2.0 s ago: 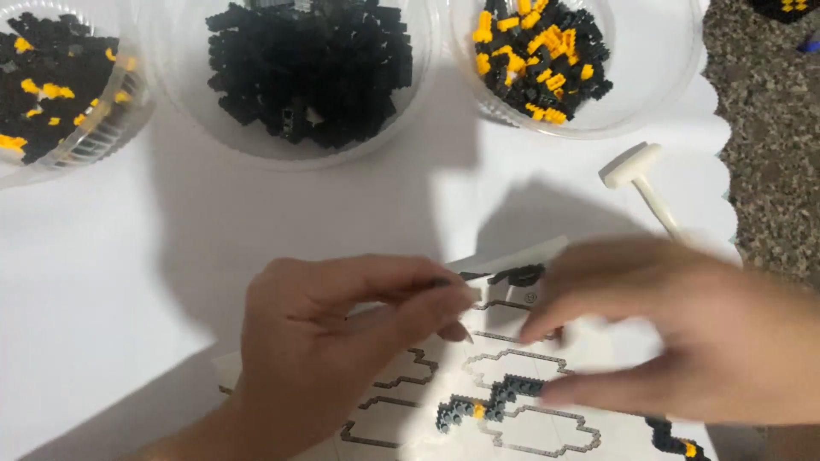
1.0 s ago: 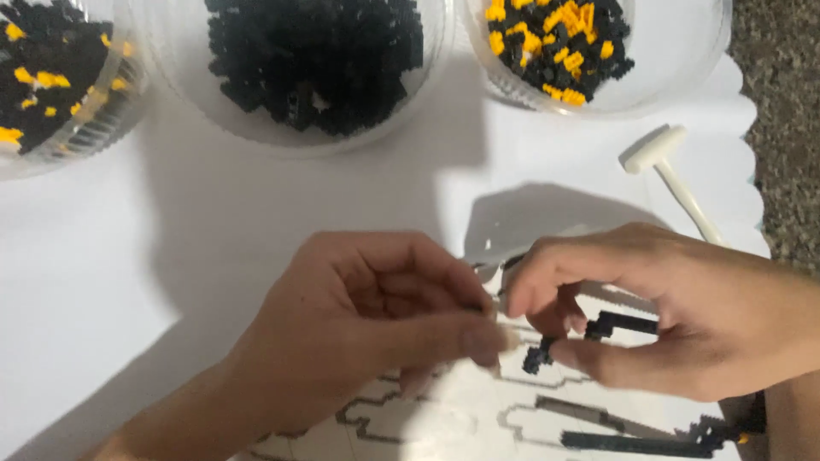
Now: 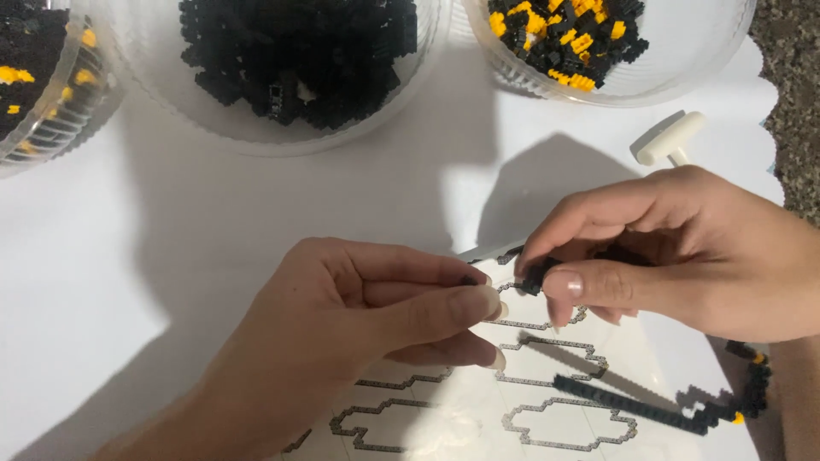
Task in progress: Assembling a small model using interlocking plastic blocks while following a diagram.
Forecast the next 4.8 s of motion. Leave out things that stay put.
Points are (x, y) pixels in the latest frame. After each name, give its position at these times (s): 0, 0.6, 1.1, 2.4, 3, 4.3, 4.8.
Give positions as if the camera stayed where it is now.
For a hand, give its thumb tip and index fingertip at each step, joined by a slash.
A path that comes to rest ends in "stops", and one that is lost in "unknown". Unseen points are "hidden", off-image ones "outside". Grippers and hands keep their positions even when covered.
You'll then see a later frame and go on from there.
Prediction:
black and yellow block outline assembly: (741, 351) (742, 383) (726, 383) (750, 347) (807, 396) outside outside
small black block: (469, 282) (493, 322) (490, 339) hidden hidden (520, 102) (514, 291)
left hand: (481, 307)/(493, 290) (504, 344)/(526, 321) (498, 363)/(522, 333) (684, 144)/(741, 132) outside (471, 118)/(527, 34) (521, 324)/(512, 298)
right hand: (559, 281)/(518, 277) (522, 293)/(494, 304) (513, 287)/(498, 307) (539, 260)/(545, 297) (528, 270)/(529, 297) (529, 283)/(529, 301) (518, 316)/(505, 298)

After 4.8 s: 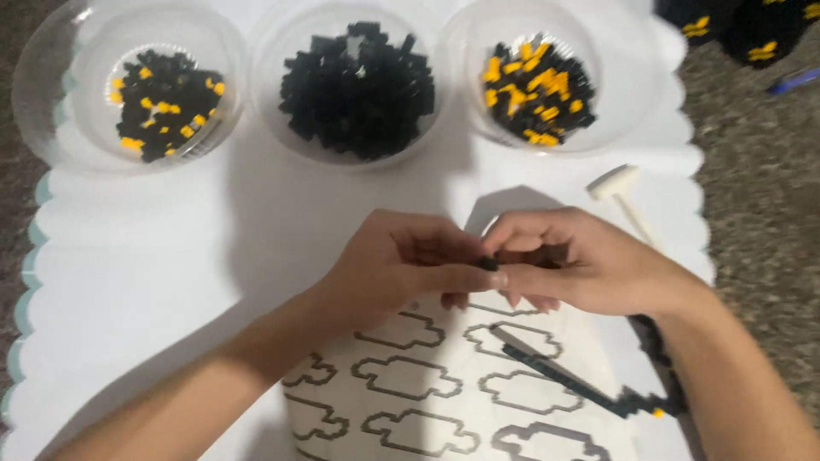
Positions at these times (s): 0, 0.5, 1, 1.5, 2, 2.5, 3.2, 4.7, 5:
black and yellow block outline assembly: (650, 338) (609, 389) (626, 394) (645, 393) (609, 329) (601, 294) (624, 338) (601, 305) (599, 308)
small black block: (488, 264) (469, 239) (471, 260) (470, 265) hidden hidden (483, 275) (500, 330) (499, 331)
left hand: (490, 282)/(487, 270) (469, 257)/(468, 249) (470, 282)/(472, 270) (465, 285)/(478, 272) (451, 212)/(470, 213) (447, 222)/(471, 216) (481, 282)/(494, 287) (496, 340)/(516, 335) (503, 341)/(514, 339)
right hand: (493, 285)/(485, 276) (470, 272)/(477, 232) (476, 296)/(487, 268) (484, 304)/(481, 262) (468, 181)/(460, 161) (481, 191)/(466, 166) (532, 288)/(515, 289) (514, 309)/(511, 304) (511, 307)/(508, 309)

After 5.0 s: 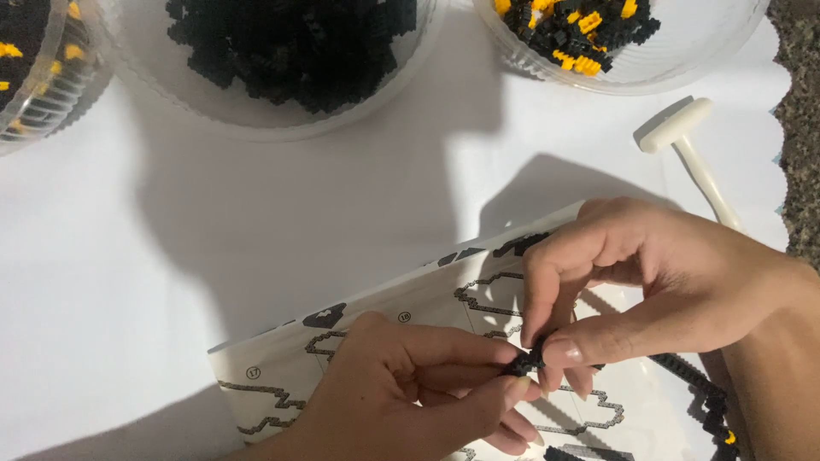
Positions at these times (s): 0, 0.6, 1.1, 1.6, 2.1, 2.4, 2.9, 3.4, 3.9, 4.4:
black and yellow block outline assembly: (698, 382) (709, 384) (699, 391) (703, 395) (695, 400) (692, 404) (692, 413) (711, 432) outside outside
small black block: (518, 366) (522, 369) (519, 369) (513, 368) (514, 366) (518, 368) (518, 371) (518, 373) (532, 398) (532, 394)
left hand: (525, 387)/(537, 373) (526, 392)/(536, 370) (524, 392)/(543, 384) (523, 397)/(534, 382) (527, 394)/(537, 394) (528, 396)/(543, 386) (522, 399)/(539, 390) (513, 400)/(536, 382) (524, 433)/(544, 398) (538, 425)/(556, 399)
right hand: (544, 366)/(537, 361) (550, 370)/(535, 365) (542, 369)/(530, 354) (531, 373)/(524, 359) (533, 374)/(525, 356) (539, 370)/(529, 361) (541, 365)/(528, 365) (541, 376)/(527, 366) (558, 404)/(541, 398) (551, 407)/(540, 393)

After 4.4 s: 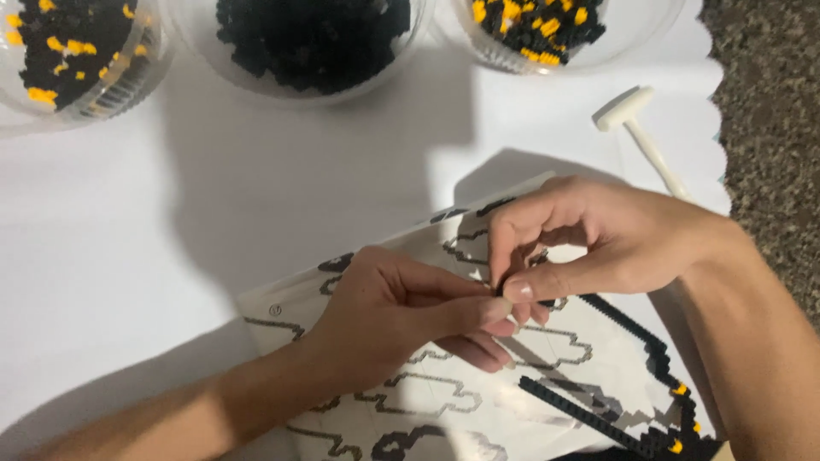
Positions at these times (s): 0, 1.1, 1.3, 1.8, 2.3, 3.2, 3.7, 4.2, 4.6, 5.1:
black and yellow block outline assembly: (653, 346) (654, 343) (645, 338) (643, 325) (644, 323) (639, 325) (641, 324) (641, 321) (617, 312) (640, 311)
small black block: (497, 295) (500, 275) (492, 279) (494, 277) (494, 279) (493, 282) (492, 284) (493, 283) (473, 240) (480, 225)
left hand: (499, 310)/(518, 304) (494, 290)/(515, 293) (484, 292)/(505, 284) (483, 299)/(501, 275) (481, 300)/(501, 277) (481, 302)/(501, 281) (483, 301)/(503, 288) (487, 307)/(503, 285) (465, 262)/(481, 241) (459, 246)/(485, 224)
right hand: (510, 300)/(505, 297) (515, 284)/(505, 284) (514, 282)/(510, 285) (517, 275)/(507, 280) (514, 277)/(505, 281) (511, 280)/(503, 286) (511, 278)/(499, 285) (510, 282)/(503, 290) (519, 237)/(491, 247) (537, 235)/(507, 244)

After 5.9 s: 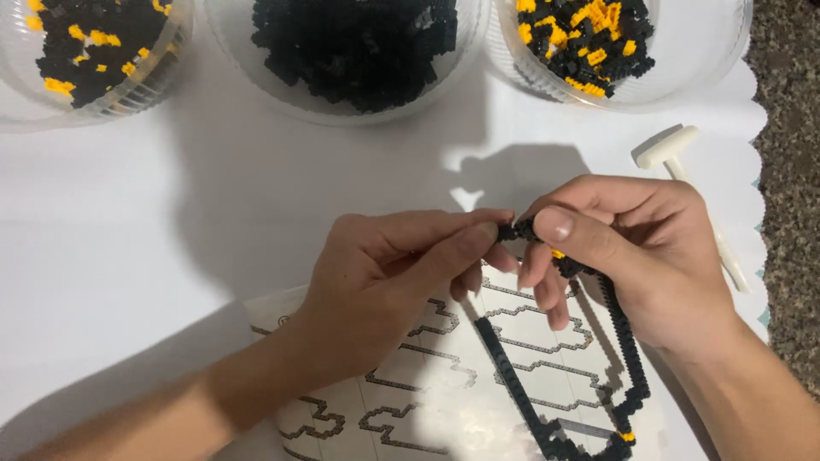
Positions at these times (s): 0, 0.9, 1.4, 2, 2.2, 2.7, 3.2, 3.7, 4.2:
black and yellow block outline assembly: (630, 359) (633, 367) (629, 370) (631, 371) (627, 370) (617, 375) (620, 375) (628, 382) (653, 386)
small black block: (505, 232) (505, 232) (506, 236) (504, 235) (501, 236) (493, 235) (486, 253) (484, 267) (500, 301)
left hand: (478, 240)/(511, 219) (477, 244)/(503, 221) (479, 252)/(503, 226) (478, 252)/(499, 227) (477, 251)/(495, 229) (476, 255)/(491, 238) (473, 251)/(493, 220) (470, 246)/(481, 226) (432, 223)/(447, 192)
right hand: (538, 217)/(526, 260) (530, 222)/(515, 250) (527, 222)/(514, 249) (528, 226)/(513, 247) (521, 225)/(510, 253) (502, 245)/(494, 247) (509, 244)/(495, 258) (504, 258)/(494, 271) (519, 292)/(516, 306)

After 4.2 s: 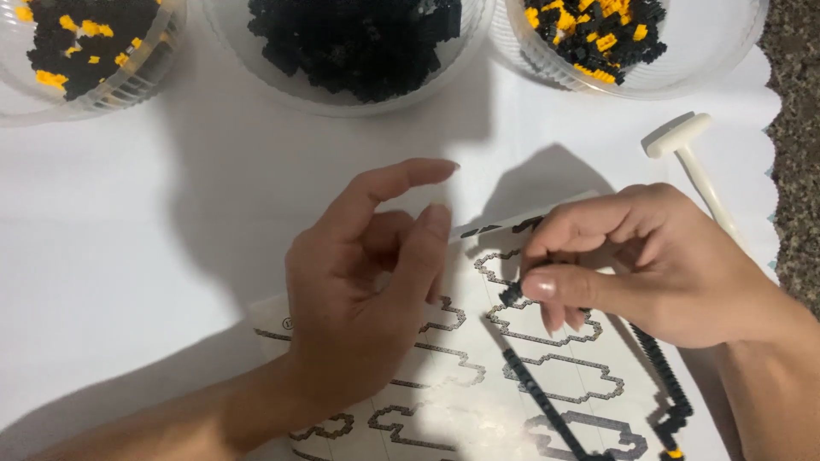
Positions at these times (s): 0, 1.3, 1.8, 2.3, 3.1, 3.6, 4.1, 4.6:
black and yellow block outline assembly: (670, 382) (758, 405) (687, 388) (631, 383) stops
small black block: (509, 296) (533, 357) (545, 351) (535, 359) (537, 372) (538, 375) (536, 371) (534, 368)
left hand: (439, 216)/(454, 183) (500, 287)/(465, 287) (490, 300)/(452, 299) (479, 295)/(441, 300) stops
right hand: (529, 286)/(525, 301) (589, 339)/(528, 316) (580, 326)/(546, 306) (567, 334)/(502, 296) (565, 345)/(502, 295) (565, 347)/(495, 296) (564, 345)/(486, 307) (562, 344)/(486, 308)

